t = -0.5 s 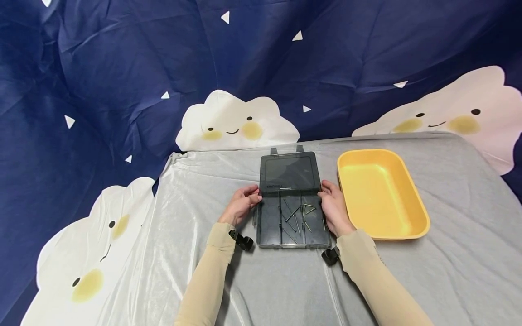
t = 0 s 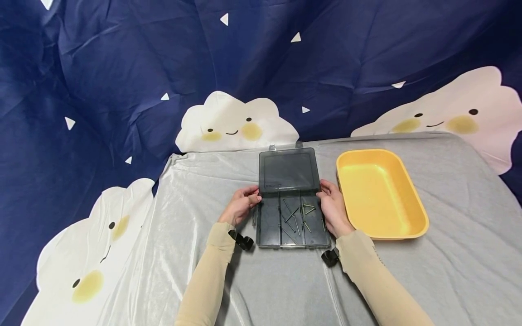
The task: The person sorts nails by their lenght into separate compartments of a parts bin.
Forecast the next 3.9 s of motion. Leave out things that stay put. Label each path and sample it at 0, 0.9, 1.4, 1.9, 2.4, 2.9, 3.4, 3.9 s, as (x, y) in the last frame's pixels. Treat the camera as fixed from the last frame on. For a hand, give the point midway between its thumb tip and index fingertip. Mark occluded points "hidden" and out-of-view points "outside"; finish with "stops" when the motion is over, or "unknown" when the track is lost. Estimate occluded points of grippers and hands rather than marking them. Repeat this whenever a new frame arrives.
dark gray plastic parts bin with hinged lid: (291, 197) (290, 197) (292, 209) (291, 213) stops
left hand: (266, 193) (266, 190) (265, 191) (271, 210) (274, 231) (280, 246) (281, 246) (285, 240)
right hand: (326, 186) (326, 178) (323, 175) (319, 203) (315, 231) (315, 247) (313, 249) (313, 244)

